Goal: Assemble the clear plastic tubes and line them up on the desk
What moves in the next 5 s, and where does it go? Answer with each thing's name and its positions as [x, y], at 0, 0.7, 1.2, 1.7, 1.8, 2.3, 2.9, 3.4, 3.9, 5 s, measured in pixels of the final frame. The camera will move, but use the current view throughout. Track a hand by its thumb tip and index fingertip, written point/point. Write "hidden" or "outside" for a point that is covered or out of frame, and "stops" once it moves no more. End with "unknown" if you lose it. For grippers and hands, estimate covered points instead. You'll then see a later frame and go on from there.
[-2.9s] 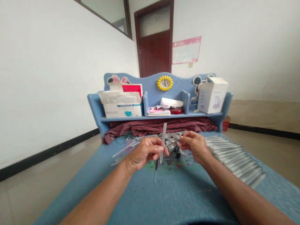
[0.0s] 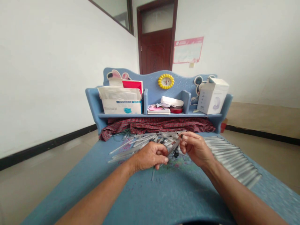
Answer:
clear plastic pen tube: [172, 150] [172, 151] [172, 152] [172, 157] [172, 157] [168, 155] [168, 158] [166, 158] [167, 158] [157, 141]
left hand: [169, 162]/[168, 161] [172, 163]/[170, 163] [170, 163]/[169, 163] [163, 166]/[164, 166] [162, 166]/[163, 166] [160, 164]/[161, 164] [160, 166]/[160, 165] [158, 166]/[159, 165] [158, 165]/[158, 164] [159, 146]/[157, 148]
right hand: [183, 138]/[180, 137] [181, 139]/[179, 136] [182, 141]/[181, 140] [182, 152]/[186, 157] [181, 152]/[187, 160] [178, 149]/[183, 156] [175, 152]/[182, 159] [174, 152]/[183, 161] [172, 151]/[182, 159] [180, 150]/[180, 152]

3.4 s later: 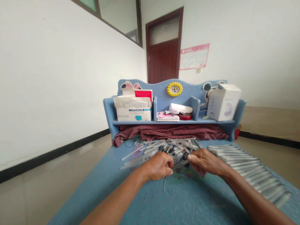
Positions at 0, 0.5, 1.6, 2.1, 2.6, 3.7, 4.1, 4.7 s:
clear plastic pen tube: [179, 166] [180, 166] [170, 148] [165, 140] [163, 140] [168, 146] [169, 147] [169, 149]
clear pen cap: hidden hidden hidden hidden [191, 154] [184, 154] [184, 157] [179, 157]
left hand: [171, 174]/[172, 173] [170, 172]/[171, 172] [171, 153]/[169, 155] [170, 147]/[168, 149] [169, 149]/[167, 146] [168, 143]/[169, 144] [171, 144]/[171, 146] [172, 145]/[173, 151]
right hand: [187, 160]/[197, 170] [185, 158]/[196, 168] [192, 157]/[192, 160] [197, 155]/[195, 158] [194, 161]/[194, 161] [186, 157]/[184, 151] [183, 160]/[182, 156] [180, 160]/[180, 161]

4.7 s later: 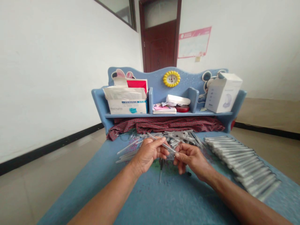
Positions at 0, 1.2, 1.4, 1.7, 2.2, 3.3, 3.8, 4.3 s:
clear plastic pen tube: [163, 144] [165, 142] [165, 143] [172, 153] [213, 135] [268, 192] [278, 187] [278, 187]
small black end plug: [189, 174] [189, 174] [189, 174] [189, 174] [189, 174] [177, 171] [172, 163] hidden
clear pen cap: [174, 152] [177, 149] [176, 150] [176, 161] hidden hidden hidden hidden
left hand: [167, 139]/[168, 145] [169, 138]/[169, 144] [168, 137]/[168, 144] [170, 138]/[167, 148] [188, 170]/[185, 172] [176, 174]/[179, 178] [171, 165]/[171, 169] [169, 163]/[169, 164]
right hand: [175, 154]/[176, 155] [177, 150]/[178, 151] [177, 153]/[176, 151] [177, 155]/[169, 149] [212, 148]/[209, 150] [284, 199]/[268, 200] [199, 149]/[197, 150] unknown

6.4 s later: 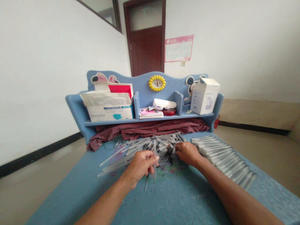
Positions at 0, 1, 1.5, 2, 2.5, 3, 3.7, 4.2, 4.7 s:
clear plastic pen tube: [155, 158] [163, 163] [149, 149] [146, 151] [143, 149] [142, 149] [130, 145] [133, 146] [137, 145]
thin black ink refill: [147, 181] [147, 181] [147, 181] [147, 181] [147, 181] [145, 179] [134, 175] [126, 178] [126, 173]
left hand: [160, 157]/[158, 165] [167, 171]/[163, 180] [152, 147]/[153, 149] [150, 148]/[149, 153] [147, 147]/[147, 152] [146, 148]/[146, 153] [135, 143]/[134, 145] [136, 143]/[135, 145] [138, 143]/[136, 145]
right hand: [178, 151]/[176, 152] [173, 150]/[172, 149] [168, 159]/[168, 159] [170, 171]/[169, 174] [160, 178]/[159, 179] [152, 195]/[153, 200] [157, 172]/[153, 173] [162, 174]/[154, 173] [158, 170]/[148, 167]

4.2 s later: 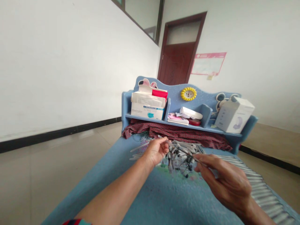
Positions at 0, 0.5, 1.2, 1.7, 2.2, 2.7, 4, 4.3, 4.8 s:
clear plastic pen tube: [165, 140] [168, 140] [171, 139] [166, 137] [168, 138] [170, 139] [168, 139] [168, 139] [171, 139]
thin black ink refill: [188, 154] [186, 151] [180, 142] hidden hidden hidden hidden hidden hidden
small black end plug: [187, 176] [187, 176] [187, 176] [188, 173] [182, 143] [181, 145] [178, 150] [178, 150] [181, 150]
left hand: [167, 138]/[167, 139] [168, 139]/[168, 139] [170, 137]/[171, 137] [167, 136]/[167, 136] [168, 137]/[170, 137] [171, 138]/[173, 139] [173, 138]/[171, 138] [174, 138]/[171, 138] [175, 139]/[172, 138]
right hand: [202, 165]/[197, 162] [197, 161]/[190, 156] [182, 144]/[181, 145] [192, 174]/[188, 174] [184, 147]/[182, 144] [183, 149]/[181, 147] [180, 152]/[181, 154] [181, 151]/[181, 155] [180, 149]/[181, 157]

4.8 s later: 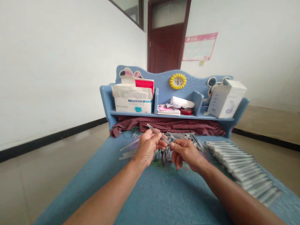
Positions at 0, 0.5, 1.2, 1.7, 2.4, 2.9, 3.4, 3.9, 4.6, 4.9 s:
clear plastic pen tube: [159, 134] [159, 134] [159, 133] [158, 141] [160, 157] [162, 159] [162, 160] [160, 157] stops
small black end plug: [171, 145] [171, 146] [167, 148] [154, 159] [150, 169] [150, 172] [151, 173] [150, 170] stops
left hand: [163, 134]/[160, 133] [163, 133]/[162, 130] [159, 129]/[159, 129] [163, 133]/[163, 136] [172, 149]/[168, 155] [173, 154]/[169, 159] [174, 155]/[170, 160] [171, 152]/[167, 157] stops
right hand: [169, 144]/[171, 152] [172, 144]/[170, 154] [170, 144]/[167, 156] [187, 146]/[186, 148] [187, 149]/[185, 150] [182, 149]/[183, 150] [183, 151]/[181, 150] [186, 145]/[184, 145] [191, 147]/[190, 147] [192, 145]/[192, 146]

